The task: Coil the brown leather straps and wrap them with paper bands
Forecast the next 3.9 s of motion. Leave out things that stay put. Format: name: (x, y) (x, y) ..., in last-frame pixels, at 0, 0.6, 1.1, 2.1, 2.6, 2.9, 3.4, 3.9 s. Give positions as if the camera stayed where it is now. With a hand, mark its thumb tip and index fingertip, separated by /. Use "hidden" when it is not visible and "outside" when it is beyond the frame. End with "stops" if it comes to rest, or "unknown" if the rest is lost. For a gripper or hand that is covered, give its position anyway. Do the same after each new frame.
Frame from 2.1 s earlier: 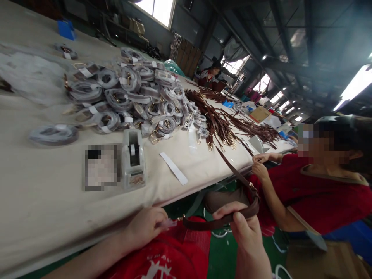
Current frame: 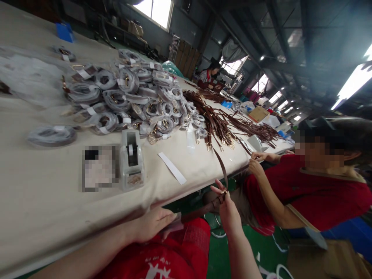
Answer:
brown leather strap with gold clasps: (223, 194) (207, 196) (207, 198) (205, 202) (200, 199) (200, 200) (199, 202) (194, 200)
clear plastic sleeve: (173, 225) (177, 221) (175, 215) (175, 214) (177, 218) (177, 218) (173, 218) (175, 220)
left hand: (181, 214)/(168, 236) (185, 210)/(182, 232) (178, 229)/(180, 221) (178, 227)/(179, 216) (175, 231)/(179, 217) (177, 230)/(180, 217) (180, 208)/(179, 226) (182, 209)/(182, 225)
right hand: (227, 193)/(212, 187) (201, 202)/(194, 194) (201, 202)/(195, 195) (198, 208)/(192, 200) (205, 201)/(195, 192) (206, 195)/(204, 199) (208, 196)/(207, 205) (197, 198)/(193, 203)

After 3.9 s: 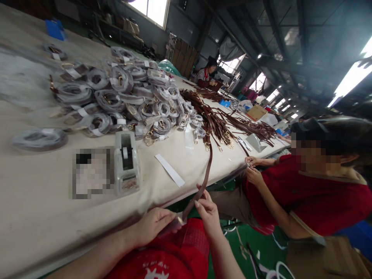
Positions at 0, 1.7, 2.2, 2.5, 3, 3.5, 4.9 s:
brown leather strap with gold clasps: (192, 204) (191, 196) (195, 199) (210, 194) (218, 181) (187, 204) (179, 220)
clear plastic sleeve: (173, 226) hidden (183, 216) (200, 211) (211, 195) (187, 209) (179, 223)
right hand: (196, 202)/(191, 207) (184, 211)/(180, 206) (194, 203)/(188, 200) (220, 175)/(210, 174) (237, 168)/(221, 170) (190, 213)/(180, 216) (169, 246)/(164, 246)

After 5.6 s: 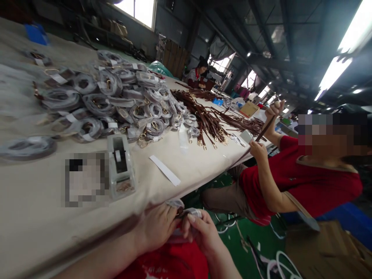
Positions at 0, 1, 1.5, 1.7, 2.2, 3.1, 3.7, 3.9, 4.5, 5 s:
brown leather strap with gold clasps: (183, 212) (174, 203) (176, 210) (171, 203) (176, 202) (158, 182) (170, 197) (175, 203) (164, 222) (168, 231)
clear plastic sleeve: (184, 212) (176, 205) (176, 210) (171, 203) (177, 204) (159, 184) (172, 198) (177, 204) (164, 222) (168, 231)
left hand: (177, 221)/(182, 212) (169, 202)/(173, 195) (179, 197)/(181, 221) (172, 186)/(181, 202) (175, 210)/(173, 202) (149, 163)/(161, 173) (172, 206)/(169, 199) (179, 214)/(174, 207) (167, 197)/(170, 224) (167, 208)/(173, 207)
right hand: (190, 216)/(185, 234) (178, 238)/(163, 243) (182, 219)/(177, 200) (165, 223)/(160, 227) (189, 214)/(183, 219) (169, 226)/(164, 230) (190, 218)/(179, 223) (198, 208)/(189, 214) (180, 218)/(162, 221) (173, 224)/(171, 227)

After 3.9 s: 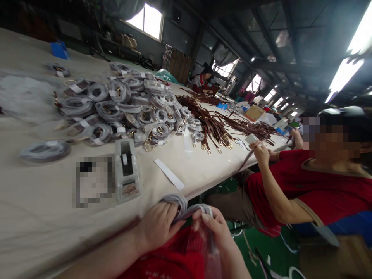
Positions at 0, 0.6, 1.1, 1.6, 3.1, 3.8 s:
brown leather strap with gold clasps: (179, 208) (168, 227) (171, 236) (170, 221) (163, 258) (159, 254)
clear plastic sleeve: (180, 208) (168, 227) (171, 236) (170, 221) (163, 258) (159, 254)
left hand: (182, 218)/(178, 212) (171, 201)/(173, 229) (170, 212)/(176, 211) (167, 200)/(170, 197) (173, 228)/(170, 227) (166, 244)/(172, 231)
right hand: (202, 214)/(192, 219) (183, 224)/(166, 225) (176, 229)/(174, 232) (168, 228)/(172, 222) (180, 249)/(181, 253) (165, 253)/(166, 245)

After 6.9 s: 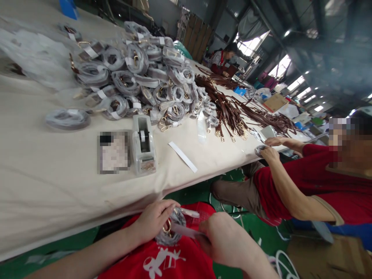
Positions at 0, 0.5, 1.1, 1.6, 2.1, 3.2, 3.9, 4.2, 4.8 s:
brown leather strap with gold clasps: (170, 227) (170, 229) (171, 233) (174, 233) (172, 236) (174, 234) (170, 236) (167, 235) (167, 234)
clear plastic sleeve: (170, 227) (170, 229) (171, 233) (174, 233) (172, 236) (174, 234) (170, 236) (167, 235) (167, 234)
white paper band: (186, 231) (177, 213) (178, 210) (180, 210) (180, 212) (180, 213) (175, 216) (173, 216) (171, 218)
left hand: (176, 205)/(180, 209) (177, 207)/(182, 211) (180, 211)/(172, 224) (177, 212)/(172, 225) (178, 216)/(175, 226) (176, 219)/(174, 214) (173, 220)/(174, 209) (171, 219)/(170, 218) (173, 215)/(173, 210)
right hand: (203, 236)/(207, 246) (179, 223)/(184, 226) (182, 203)/(182, 210) (181, 204)/(183, 212) (181, 211)/(181, 220) (176, 218)/(180, 219) (174, 216)/(180, 217) (174, 215)/(178, 217) (177, 214)/(174, 215)

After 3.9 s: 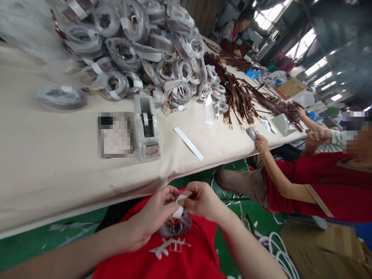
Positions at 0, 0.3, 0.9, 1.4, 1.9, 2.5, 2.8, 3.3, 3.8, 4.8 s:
brown leather strap with gold clasps: (176, 222) (173, 221) (173, 220) (164, 221) (163, 222) (169, 225) (167, 227) (166, 217) (170, 198) (177, 181)
clear plastic sleeve: (176, 222) (173, 221) (173, 220) (164, 221) (163, 222) (169, 225) (167, 227) (166, 217) (170, 198) (177, 181)
white paper band: (181, 204) (180, 203) (177, 205) (172, 207) (167, 208) (169, 217) (168, 219) (165, 206) (165, 196) (174, 176)
left hand: (178, 207)/(180, 196) (177, 206)/(176, 204) (179, 202)/(178, 197) (172, 202)/(174, 201) (172, 204)/(176, 203) (171, 210)/(174, 208) (169, 213)/(172, 207) (164, 204)/(172, 196) (162, 196)/(169, 186) (172, 176)/(174, 168)
right hand: (180, 203)/(186, 204) (180, 202)/(184, 204) (182, 201)/(179, 202) (180, 213)/(169, 203) (174, 215)/(166, 205) (181, 210)/(161, 216) (179, 213)/(162, 222) (173, 173)/(166, 164) (146, 142)/(150, 146) (181, 183)/(180, 191)

